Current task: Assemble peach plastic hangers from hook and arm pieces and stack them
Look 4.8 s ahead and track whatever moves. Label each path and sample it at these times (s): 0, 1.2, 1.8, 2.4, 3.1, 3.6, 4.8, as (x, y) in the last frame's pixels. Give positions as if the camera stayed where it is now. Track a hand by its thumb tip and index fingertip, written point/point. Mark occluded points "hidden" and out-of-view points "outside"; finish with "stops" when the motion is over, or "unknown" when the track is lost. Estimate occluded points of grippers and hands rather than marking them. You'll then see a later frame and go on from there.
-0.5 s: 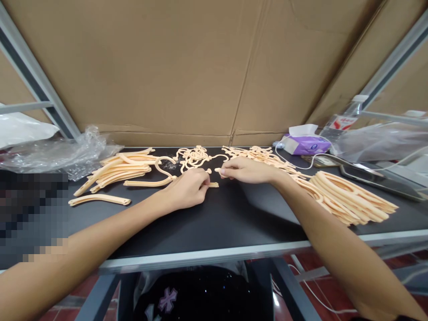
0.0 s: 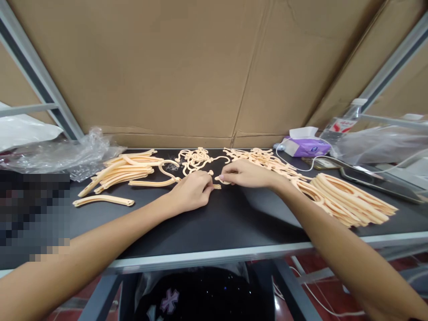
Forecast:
peach notched hanger arm extension: (222, 180) (227, 185) (227, 186) (228, 187) (227, 188) (226, 187) hidden

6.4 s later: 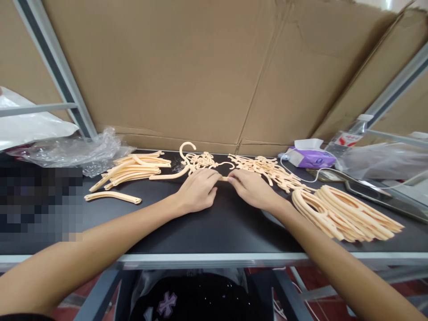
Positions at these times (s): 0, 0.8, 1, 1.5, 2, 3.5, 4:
peach hanger body with hook: (187, 167) (208, 153) (207, 157) (211, 165) (212, 171) (215, 173) (217, 174)
left hand: (214, 187)/(222, 181) (192, 165)/(189, 156) (191, 164)/(190, 162) (197, 171)/(197, 173) (181, 171)/(184, 174) (181, 184)/(184, 178) (181, 186)/(185, 182)
right hand: (230, 178)/(228, 182) (242, 169)/(240, 175) (244, 171)/(243, 179) (243, 171)/(248, 178) (237, 177)/(246, 183) (256, 174)/(252, 175) (253, 174)/(252, 177)

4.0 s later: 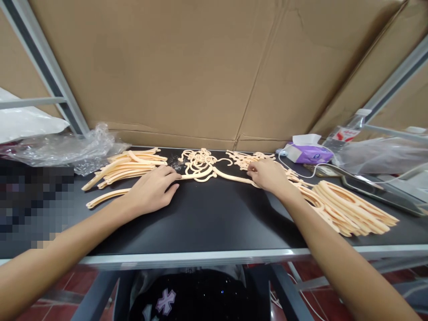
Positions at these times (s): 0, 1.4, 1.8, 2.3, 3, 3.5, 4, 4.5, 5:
peach hanger body with hook: (214, 171) (199, 176) (207, 174) (216, 164) (221, 172) (218, 173) (218, 173) stops
peach notched hanger arm extension: hidden (260, 186) (263, 186) (266, 184) (270, 180) hidden hidden hidden hidden
peach notched hanger arm extension: hidden (180, 167) (180, 172) (174, 174) (171, 182) (170, 186) (171, 189) (171, 191) (171, 192)
left hand: (177, 184)/(181, 179) (173, 170)/(178, 172) (175, 174)/(175, 177) (173, 174)/(172, 176) (167, 185)/(168, 186) (168, 186)/(167, 187) (170, 189)/(171, 190) (169, 192)/(172, 192) (170, 193)/(172, 197)
right hand: (251, 171)/(249, 173) (185, 161)/(184, 167) (187, 176)/(187, 178) (185, 176)/(185, 177) (188, 181)/(186, 181) (187, 185)/(181, 187) (183, 188)/(181, 190) (184, 190)/(180, 192) (180, 194)/(179, 195)

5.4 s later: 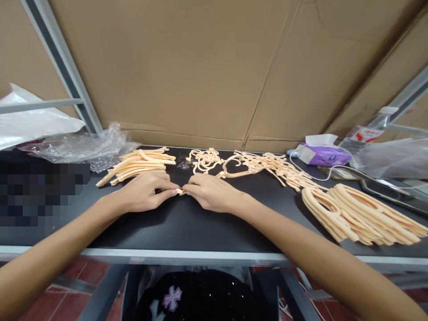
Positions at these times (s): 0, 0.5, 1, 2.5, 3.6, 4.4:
peach hanger body with hook: (223, 175) (223, 175) (223, 175) (223, 176) (225, 176) (215, 179)
left hand: (178, 191)/(181, 196) (177, 192)/(179, 197) (178, 192)/(180, 196) (178, 192)/(179, 196) (173, 191)/(174, 193) (168, 188)/(170, 187)
right hand: (189, 192)/(185, 192) (190, 192)/(186, 194) (190, 193)/(186, 194) (190, 192)/(186, 195) (190, 190)/(189, 193) (177, 200)/(174, 202)

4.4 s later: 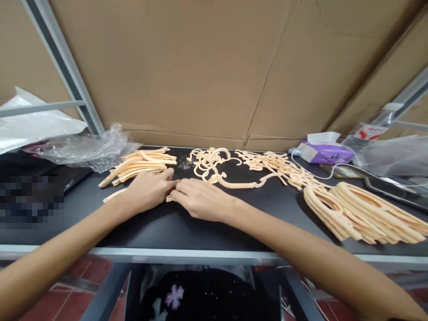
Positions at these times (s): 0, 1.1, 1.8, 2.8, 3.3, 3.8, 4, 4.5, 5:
peach hanger body with hook: (217, 177) (228, 171) (226, 170) (224, 172) (227, 171) (229, 170) (229, 168) (218, 142) (208, 130)
peach notched hanger arm extension: (271, 177) hidden hidden hidden (276, 180) (281, 182) (279, 181) (270, 160) (261, 139)
peach notched hanger arm extension: hidden (181, 185) (181, 188) (182, 190) (182, 188) (183, 184) (183, 181) (153, 169) (141, 155)
left hand: (170, 186)/(172, 186) (178, 187)/(178, 188) (178, 188)/(178, 191) (177, 189)/(172, 195) (175, 188)/(174, 193) (181, 186)/(179, 187) (182, 185)/(183, 182) (171, 166)/(173, 168) (167, 161)/(169, 164)
right hand: (178, 198)/(176, 200) (194, 185)/(194, 185) (193, 186)/(192, 188) (193, 187)/(192, 188) (194, 187)/(195, 189) (194, 185)/(195, 187) (192, 183)/(194, 184) (196, 171)/(194, 172) (245, 136)/(237, 142)

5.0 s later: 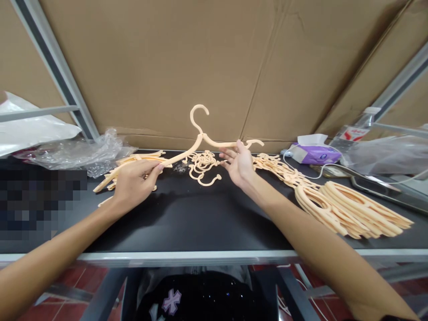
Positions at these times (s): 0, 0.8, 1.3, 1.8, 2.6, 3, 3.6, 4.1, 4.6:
peach hanger body with hook: (201, 135) (199, 129) (181, 136) (182, 136) (202, 129) (214, 127) (206, 135) (206, 181) (207, 202)
peach notched hanger arm extension: (252, 143) (257, 145) (242, 146) (207, 150) (224, 148) (232, 146) (228, 147) (232, 190) (233, 211)
peach notched hanger arm extension: (136, 160) (138, 157) (118, 161) (111, 155) (133, 145) (151, 137) (183, 154) (185, 200) (178, 217)
left hand: (162, 166)/(165, 169) (208, 161)/(207, 160) (196, 145)/(199, 147) (197, 144)/(197, 152) (190, 144)/(190, 148) (174, 137)/(163, 139) (195, 160)/(192, 152) (186, 205)/(188, 205) (187, 220)/(186, 225)
right hand: (237, 140)/(230, 146) (234, 142)/(234, 143) (220, 148)/(216, 151) (219, 144)/(212, 149) (227, 138)/(224, 146) (237, 137)/(235, 144) (232, 138)/(232, 146) (237, 176)/(245, 193) (241, 201)/(251, 214)

